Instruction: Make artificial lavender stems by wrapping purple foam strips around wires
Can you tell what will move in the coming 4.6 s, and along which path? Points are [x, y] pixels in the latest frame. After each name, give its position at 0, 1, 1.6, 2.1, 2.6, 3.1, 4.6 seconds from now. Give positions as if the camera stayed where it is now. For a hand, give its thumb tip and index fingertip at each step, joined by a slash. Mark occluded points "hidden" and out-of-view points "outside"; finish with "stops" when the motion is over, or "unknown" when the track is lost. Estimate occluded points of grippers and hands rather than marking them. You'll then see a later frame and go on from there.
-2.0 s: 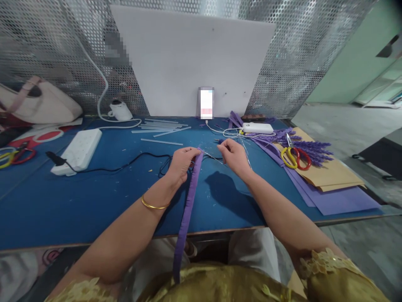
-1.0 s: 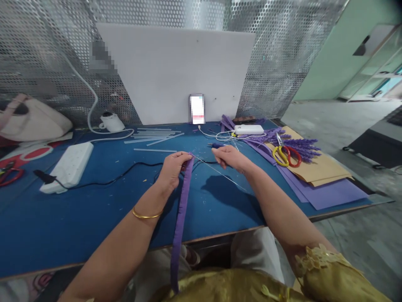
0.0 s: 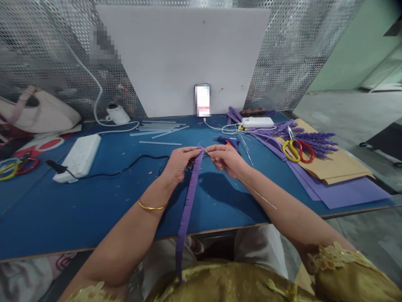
thin metal wire: [240, 180] [240, 181] [239, 180] [238, 186] [232, 183] stops
left hand: [204, 151]/[203, 150] [203, 149]/[203, 148] [203, 148]/[203, 148] [203, 151]/[201, 153] [201, 152]/[197, 155] [199, 151]/[195, 155] [202, 146]/[199, 154]

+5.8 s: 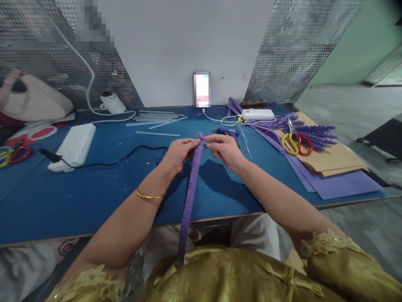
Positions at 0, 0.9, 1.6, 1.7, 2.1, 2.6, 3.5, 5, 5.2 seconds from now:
purple foam strip: [190, 197] [187, 197] [178, 201] [177, 202] [178, 201] [180, 201] [182, 196] stops
thin metal wire: [232, 172] [231, 175] [234, 175] [233, 175] [232, 173] [234, 173] [231, 176] [230, 169] [229, 164]
right hand: [206, 146]/[204, 141] [208, 146]/[200, 143] [206, 149]/[201, 144] [205, 148]/[201, 143] [205, 148]/[203, 143] [205, 146]/[204, 144] [208, 146]/[205, 146] [230, 130]/[236, 134] [226, 135]/[233, 140]

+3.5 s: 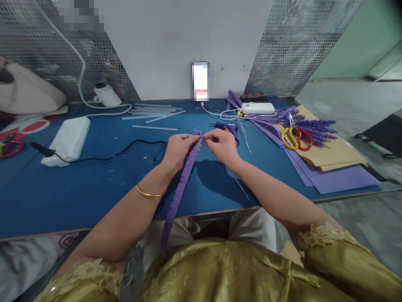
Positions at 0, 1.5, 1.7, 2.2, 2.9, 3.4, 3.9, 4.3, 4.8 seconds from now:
purple foam strip: [180, 191] [178, 191] [178, 191] [177, 182] [173, 169] [176, 159] [177, 160] [177, 159] [177, 157]
thin metal wire: [230, 170] [228, 164] [228, 159] [224, 138] [222, 132] [220, 128] [224, 131] [224, 131] [222, 128]
blue hot glue gun: [227, 128] [227, 127] [225, 128] [229, 119] [240, 101] [212, 133] stops
left hand: [203, 136]/[200, 141] [197, 133]/[196, 136] [195, 131]/[194, 135] [183, 120]/[185, 123] [158, 120]/[159, 120] [185, 118]/[188, 124] [190, 122]/[192, 127] [189, 122]/[191, 126] [188, 118]/[189, 124]
right hand: [207, 140]/[203, 141] [229, 124]/[235, 129] [225, 130]/[232, 135] [224, 124]/[226, 122] [235, 113]/[232, 114] [211, 146]/[211, 139] [209, 146]/[211, 141] stops

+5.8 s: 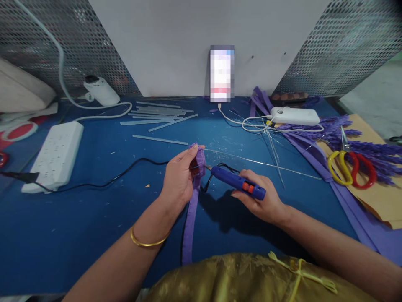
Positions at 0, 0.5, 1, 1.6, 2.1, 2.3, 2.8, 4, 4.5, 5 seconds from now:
purple foam strip: [192, 208] [192, 208] [192, 216] [194, 237] [101, 185] [84, 186] [88, 192] outside [223, 248] [230, 240]
thin metal wire: [263, 164] [268, 160] [264, 163] [260, 132] hidden hidden hidden hidden [285, 222] [309, 244]
blue hot glue gun: [239, 182] [242, 169] [250, 151] [248, 151] [245, 149] stops
translucent glue stick: [160, 139] [160, 139] [160, 139] [160, 139] [156, 140] [154, 128] [157, 118] hidden hidden hidden
left hand: [202, 144]/[203, 147] [199, 142]/[200, 147] [199, 144]/[201, 147] [178, 114]/[179, 119] unknown
right hand: [231, 193]/[237, 184] [234, 178]/[237, 177] [246, 155]/[245, 154] [257, 150]/[258, 145] [176, 149]/[179, 144] [166, 140]/[167, 131] [169, 123]/[175, 122] [255, 161]/[253, 169] [254, 151]/[247, 152] [251, 173]/[240, 169]

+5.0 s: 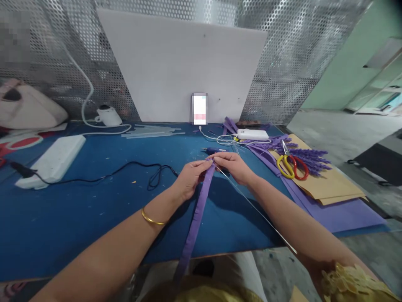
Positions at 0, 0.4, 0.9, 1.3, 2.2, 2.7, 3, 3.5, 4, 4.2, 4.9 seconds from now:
purple foam strip: [199, 214] [199, 213] [201, 213] [200, 215] [204, 217] [197, 223] [194, 229] [182, 236] [185, 234] [182, 241] [185, 235]
thin metal wire: [254, 206] [251, 207] [246, 203] [240, 207] [221, 232] [229, 244] [221, 240] [215, 230] [214, 229] [213, 230] [224, 228]
left hand: [216, 161]/[217, 166] [218, 164]/[217, 172] [216, 166]/[217, 170] [218, 167]/[219, 172] [219, 170]/[222, 174] [219, 173]/[219, 178] [220, 174]/[220, 179] [220, 178]/[219, 181] [220, 180]/[221, 181] [222, 181]/[220, 180] [218, 174]/[219, 173]
right hand: [213, 159]/[207, 160] [212, 164]/[210, 164] [214, 162]/[209, 161] [215, 162]/[213, 164] [220, 162]/[218, 164] [221, 167]/[219, 169] [219, 171]/[221, 171] [213, 175]/[218, 174] [214, 174]/[221, 174] [212, 174]/[220, 174] [217, 174]/[212, 169]

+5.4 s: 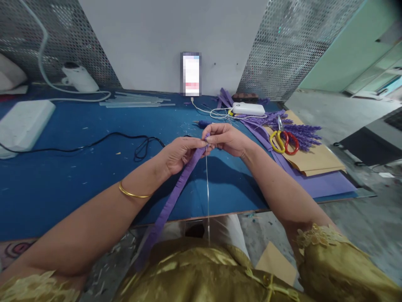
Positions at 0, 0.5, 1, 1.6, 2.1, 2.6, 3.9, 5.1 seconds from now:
purple foam strip: [171, 201] [176, 202] [167, 201] [168, 202] [169, 201] [175, 201] [168, 198] [176, 192]
thin metal wire: [208, 195] [212, 192] [217, 191] [203, 189] [205, 189] [202, 193] [203, 186] [223, 163]
left hand: [209, 144]/[210, 145] [210, 145]/[212, 148] [208, 145]/[208, 149] [208, 148]/[206, 148] [206, 144]/[206, 145] [208, 143]/[209, 144] [207, 147]/[208, 147] [193, 122]/[195, 127]
right hand: [205, 140]/[203, 139] [210, 134]/[209, 137] [206, 143]/[211, 144] [200, 139]/[209, 140] [199, 135]/[202, 138] [207, 138]/[206, 137] [200, 139]/[211, 140] [199, 140]/[198, 143]

